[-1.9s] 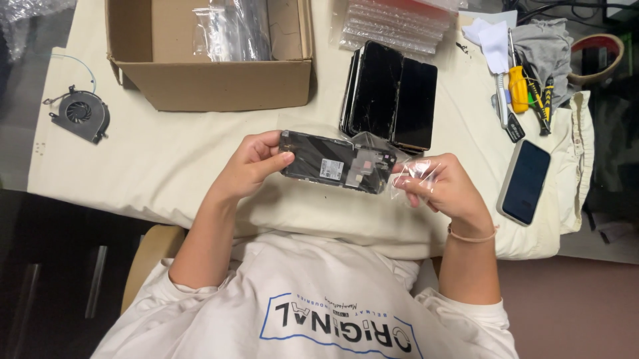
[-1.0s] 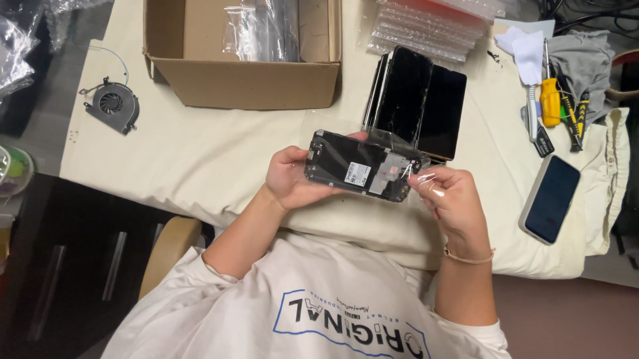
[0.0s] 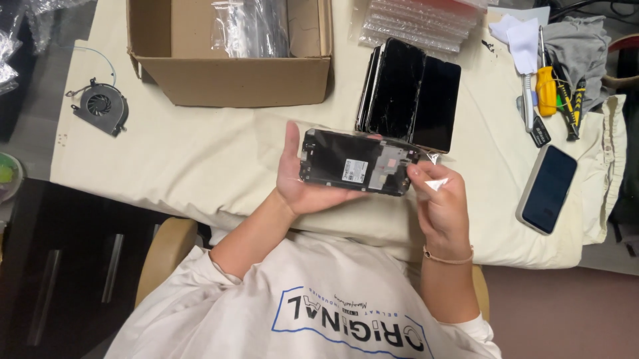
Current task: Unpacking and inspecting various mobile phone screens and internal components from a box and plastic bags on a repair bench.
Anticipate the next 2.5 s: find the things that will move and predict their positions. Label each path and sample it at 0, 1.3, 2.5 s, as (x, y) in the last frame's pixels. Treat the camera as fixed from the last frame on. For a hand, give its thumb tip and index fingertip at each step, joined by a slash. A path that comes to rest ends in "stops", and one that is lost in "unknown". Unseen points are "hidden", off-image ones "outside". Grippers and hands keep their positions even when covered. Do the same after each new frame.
black phone midframe with white label and silver back: (357, 163) (396, 166) (407, 186)
clear plastic bag: (344, 158) (311, 148) (250, 135)
left hand: (282, 119)/(373, 130) (259, 111)/(342, 112) (202, 126)/(282, 111)
right hand: (414, 168)/(415, 169) (449, 171)/(447, 171) (446, 200)/(445, 206)

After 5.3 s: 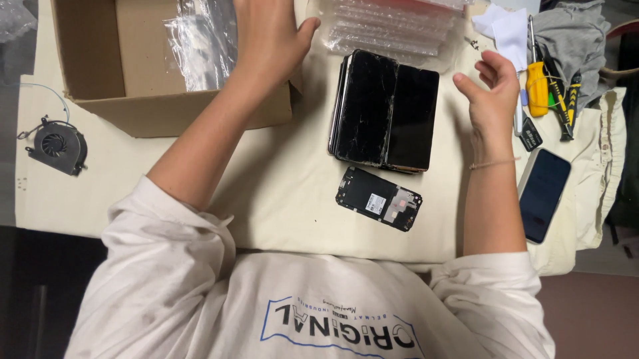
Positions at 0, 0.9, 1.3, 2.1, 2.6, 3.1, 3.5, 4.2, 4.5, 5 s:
black phone midframe with white label and silver back: (378, 198) (380, 197) (391, 210) (427, 150) (412, 120) stops
cracked black phone screen with mirror-like back: hidden hidden hidden hidden hidden hidden (254, 39) (244, 36) (268, 78) (308, 148)
clear plastic bag: hidden hidden hidden hidden hidden hidden (248, 32) (244, 30) outside (365, 162)
right hand: (456, 76)/(484, 55) (417, 215)/(423, 206) (437, 223)/(441, 217) (458, 105)/(452, 97) (430, 79)/(433, 78) (436, 78)/(445, 66) (330, 161)/(327, 150) (300, 113)/(312, 79) (254, 83)/(277, 33) (383, 166)/(380, 117)

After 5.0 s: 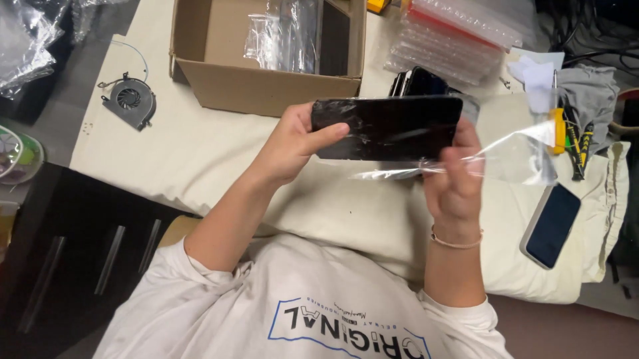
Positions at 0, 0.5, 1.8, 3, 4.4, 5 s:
cracked black phone screen with mirror-like back: (387, 128) (383, 155) (381, 172) (383, 169) (408, 170) (406, 179)
clear plastic bag: (439, 145) (418, 158) (414, 171) (401, 164) (390, 154) (361, 150)
left hand: (345, 126)/(348, 120) (338, 151)/(347, 150) (337, 157)/(331, 125) (352, 161)/(355, 152) (294, 175)/(367, 144) (347, 173)/(353, 152)
right hand: (457, 149)/(453, 112) (494, 169)/(505, 164) (439, 191)/(447, 186) (436, 194)/(444, 183) (460, 190)/(461, 191) (458, 193)/(459, 191)

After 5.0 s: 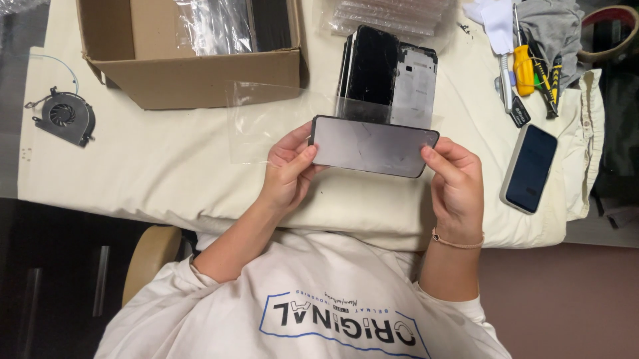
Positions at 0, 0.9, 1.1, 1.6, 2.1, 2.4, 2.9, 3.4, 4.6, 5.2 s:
cracked black phone screen with mirror-like back: (373, 147) (394, 149) (399, 150) (420, 153) (377, 174) (370, 167) (364, 167) stops
clear plastic bag: (319, 125) (292, 120) (287, 121) (239, 125) (163, 132) (172, 150) (281, 146) (377, 53) outside outside
left hand: (311, 151)/(314, 128) (290, 142)/(294, 114) (286, 141)/(288, 113) (258, 141)/(254, 112) (208, 146)/(196, 116) (215, 161)/(205, 129) (299, 170)/(312, 129) (307, 63)/(310, 43) outside (339, 84)/(338, 80)
right hand: (425, 151)/(426, 149) (443, 150)/(443, 148) (450, 152)/(450, 150) (468, 161)/(468, 158) (412, 186)/(422, 177) (401, 177)/(414, 163) (336, 195)/(384, 165) (472, 81)/(468, 82) (466, 14)/(466, 15) (459, 112)/(470, 111)

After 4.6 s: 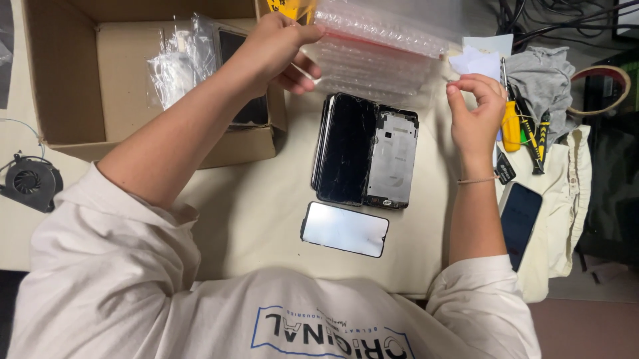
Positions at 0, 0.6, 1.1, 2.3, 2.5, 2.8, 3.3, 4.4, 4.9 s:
cracked black phone screen with mirror-like back: (345, 229) (345, 229) (351, 224) (414, 218) (428, 184) (408, 158) (398, 157) (391, 160) (391, 160)
clear plastic bag: (384, 50) (380, 85) hidden hidden hidden hidden hidden hidden hidden
grey-backed phone screen with orange flex cable: (243, 80) (243, 80) (243, 80) (243, 80) (243, 80) (243, 80) (243, 80) (246, 61) (245, 54)
clear plastic bag: (236, 70) (236, 70) (236, 70) (236, 70) (236, 70) (236, 70) (236, 70) (235, 57) (228, 47)
left hand: (324, 29)/(307, 40) (312, 181)/(312, 173) (303, 221)/(305, 212) (400, 296)/(397, 289) (418, 246)/(417, 246) (405, 208)/(410, 212) (406, 208)/(402, 213) (168, 100)/(160, 85) (152, 129)/(143, 116)
right hand: (452, 86)/(451, 88) (442, 190)/(453, 189) (396, 234)/(396, 227) (460, 181)/(456, 168) (460, 143)/(462, 130) (434, 118)/(437, 108) (418, 126)/(419, 116) (215, 84)/(235, 78) (219, 81)/(229, 89)

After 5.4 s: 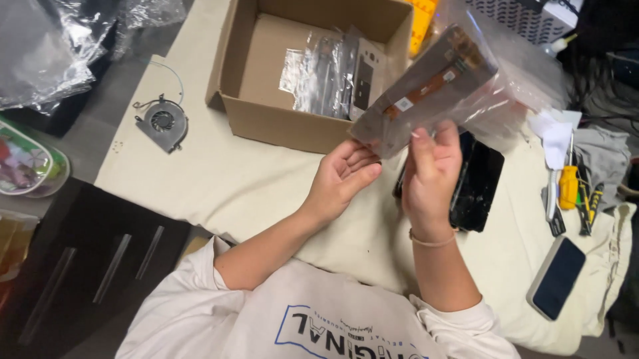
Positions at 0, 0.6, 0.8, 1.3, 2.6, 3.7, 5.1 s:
grey-backed phone screen with orange flex cable: (423, 92) (401, 191) (391, 200) (386, 200) (410, 236) (426, 238) (482, 252)
clear plastic bag: (439, 85) (441, 197) (431, 207) (413, 211) (424, 245) (429, 244) (399, 223)
left hand: (381, 166)/(372, 134) (372, 188)/(370, 191) (359, 195)/(356, 198) (354, 192)/(355, 194) (377, 223)/(381, 222) (377, 212)/(387, 209) (350, 190)/(357, 190)
right hand: (418, 127)/(429, 116) (513, 225)/(517, 221) (507, 231)/(513, 231) (475, 245)/(487, 249) (471, 277)/(467, 268) (468, 264)/(476, 261) (533, 283)/(535, 281)

